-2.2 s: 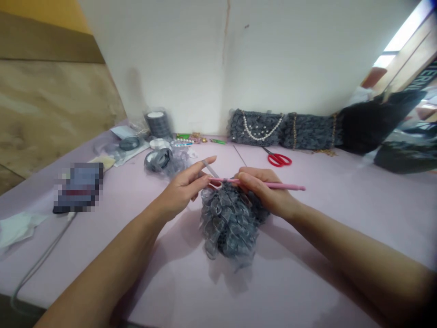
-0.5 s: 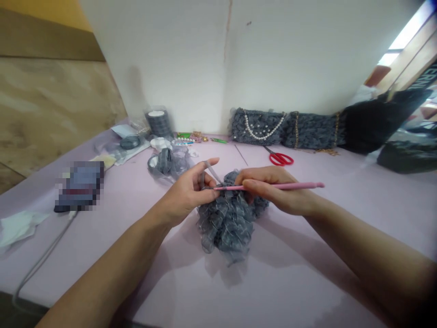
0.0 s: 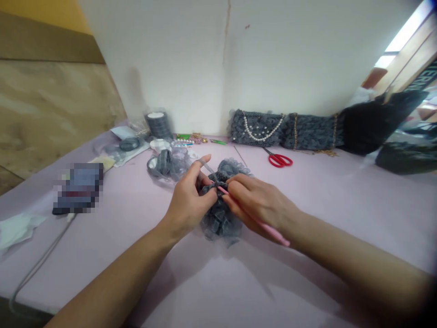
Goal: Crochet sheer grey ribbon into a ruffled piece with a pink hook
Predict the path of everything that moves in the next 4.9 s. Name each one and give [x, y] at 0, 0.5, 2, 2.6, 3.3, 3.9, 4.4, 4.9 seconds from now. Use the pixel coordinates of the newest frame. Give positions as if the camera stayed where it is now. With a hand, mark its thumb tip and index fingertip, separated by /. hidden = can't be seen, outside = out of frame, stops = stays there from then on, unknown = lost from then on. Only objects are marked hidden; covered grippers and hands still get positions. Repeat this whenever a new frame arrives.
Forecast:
pink crochet hook: [254, 218] [252, 202] [250, 204] [261, 201] [260, 193] [265, 184] [264, 190] [261, 188]
grey ruffled crochet piece: [223, 206] [223, 216] [220, 226] [214, 230] [229, 224] [230, 216] [231, 228] [235, 228]
left hand: [218, 189]/[210, 157] [220, 191]/[220, 171] [227, 188]/[220, 165] [211, 195]/[220, 174] [232, 189]/[222, 166] [208, 170]/[213, 158] [230, 187]/[226, 161] [234, 202]/[229, 168]
right hand: [226, 195]/[235, 205] [230, 196]/[237, 205] [231, 195]/[239, 203] [237, 196]/[235, 203] [233, 183]/[246, 196] [242, 170]/[245, 191] [241, 180]/[250, 199] [239, 177]/[246, 195]

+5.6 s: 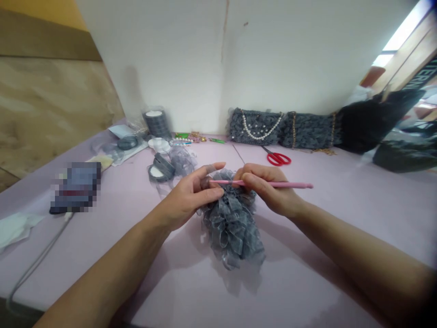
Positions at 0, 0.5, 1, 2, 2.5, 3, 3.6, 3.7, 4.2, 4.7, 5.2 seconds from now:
pink crochet hook: [262, 184] [275, 187] [278, 205] [261, 200] [270, 193] [272, 207] [262, 188] [260, 190] [253, 197] [255, 198] [265, 199]
grey ruffled crochet piece: [231, 221] [226, 215] [224, 203] [216, 209] [216, 218] [217, 216] [221, 219] [220, 218] [223, 222] [218, 224] [213, 229]
left hand: [224, 189]/[226, 165] [217, 196]/[221, 161] [216, 191]/[219, 159] [215, 191]/[216, 168] [213, 198]/[221, 174] [211, 197]/[222, 173] [214, 182]/[222, 178] [213, 179]/[220, 172] [223, 187]/[228, 172] [222, 191]/[225, 173] [211, 196]/[224, 181]
right hand: [241, 175]/[245, 192] [244, 185]/[242, 199] [240, 191]/[248, 205] [235, 194]/[235, 201] [237, 189]/[229, 197] [239, 202]/[226, 204] [230, 178]/[247, 194] [229, 178]/[247, 194] [231, 186]/[239, 195] [234, 191]/[236, 199] [237, 198]/[240, 204]

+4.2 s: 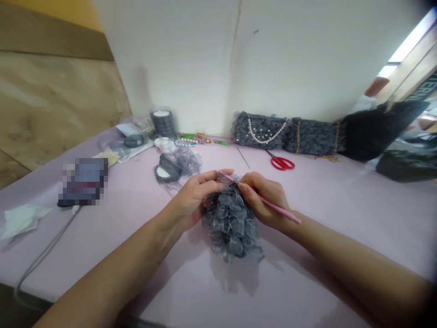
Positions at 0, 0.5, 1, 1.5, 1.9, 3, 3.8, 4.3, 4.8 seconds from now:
pink crochet hook: [260, 198] [263, 198] [273, 200] [263, 192] [264, 195] [265, 188] [265, 191] [269, 184] [285, 185]
grey ruffled crochet piece: [230, 221] [226, 223] [221, 227] [231, 232] [243, 228] [239, 226] [236, 228] [243, 223] [236, 220]
left hand: [231, 187]/[235, 173] [230, 191]/[233, 174] [219, 196]/[231, 182] [233, 200]/[238, 191] [246, 196]/[243, 187] [234, 184]/[233, 167] [234, 182]/[234, 171] [237, 201]/[234, 165] [231, 198]/[230, 160]
right hand: [239, 186]/[246, 196] [242, 191]/[244, 199] [246, 198]/[248, 205] [242, 184]/[251, 201] [237, 183]/[250, 198] [243, 180]/[254, 197] [241, 183]/[252, 200] [247, 174]/[259, 192] [256, 179]/[246, 192]

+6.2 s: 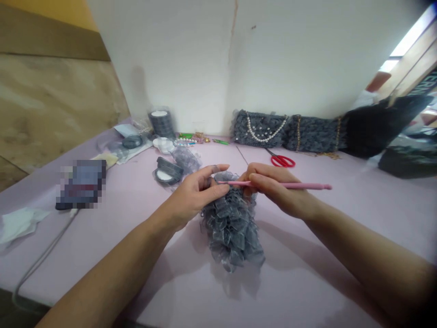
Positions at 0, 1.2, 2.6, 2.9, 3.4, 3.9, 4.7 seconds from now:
pink crochet hook: [274, 185] [254, 213] [266, 188] [261, 202] [256, 203] [264, 204] [267, 196]
grey ruffled crochet piece: [231, 223] [231, 206] [230, 221] [229, 224] [229, 228] [213, 226] [210, 234]
left hand: [233, 185]/[231, 167] [233, 189]/[221, 158] [227, 182]/[230, 161] [233, 187]/[229, 158] [234, 189]/[228, 166] [221, 189]/[226, 172] [212, 192]/[228, 175]
right hand: [247, 174]/[246, 194] [232, 192]/[242, 205] [240, 175]/[261, 193] [234, 189]/[252, 203] [236, 193]/[243, 201] [241, 198]/[248, 204] [242, 191]/[234, 195]

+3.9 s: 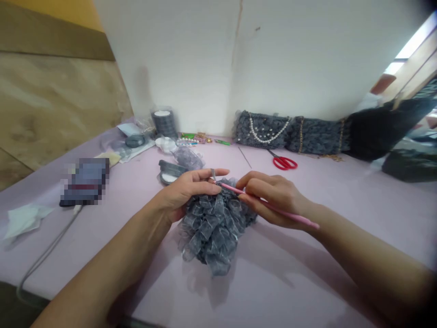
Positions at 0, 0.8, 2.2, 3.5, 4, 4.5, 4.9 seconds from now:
pink crochet hook: [266, 204] [270, 196] [269, 183] [288, 161] [322, 143] [350, 135] [340, 150]
grey ruffled crochet piece: [215, 225] [212, 233] [246, 217] [261, 182] [284, 158] [314, 163] [329, 179]
left hand: [223, 189]/[229, 172] [215, 192]/[231, 175] [234, 184]/[234, 174] [140, 49]/[132, 43] unknown
right hand: [243, 197]/[251, 204] [245, 190]/[237, 195] [246, 169]/[256, 188] [270, 149]/[275, 167] [306, 132]/[306, 148] [322, 120]/[325, 145] [306, 132]/[313, 157]

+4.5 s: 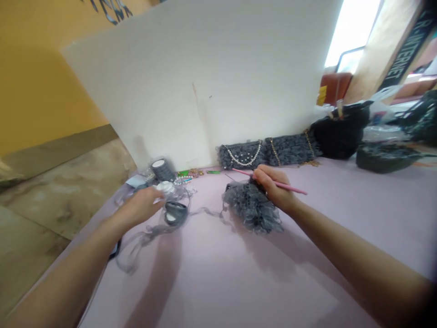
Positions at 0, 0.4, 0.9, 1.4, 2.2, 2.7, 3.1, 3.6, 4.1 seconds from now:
pink crochet hook: [270, 181] [262, 196] [258, 197] [261, 195] [290, 165] [300, 161] [236, 222] [237, 235] [197, 246]
grey ruffled crochet piece: [252, 206] [251, 224] [248, 225] [247, 223] [274, 186] [282, 183] [243, 219] [238, 215] [217, 228]
right hand: [254, 171]/[264, 185] [242, 186]/[254, 199] [238, 190]/[254, 201] [239, 188]/[254, 198] [278, 159]/[284, 167] [287, 155]/[295, 163] [226, 220]/[232, 221] [240, 224]/[221, 218] [182, 217]/[180, 207]

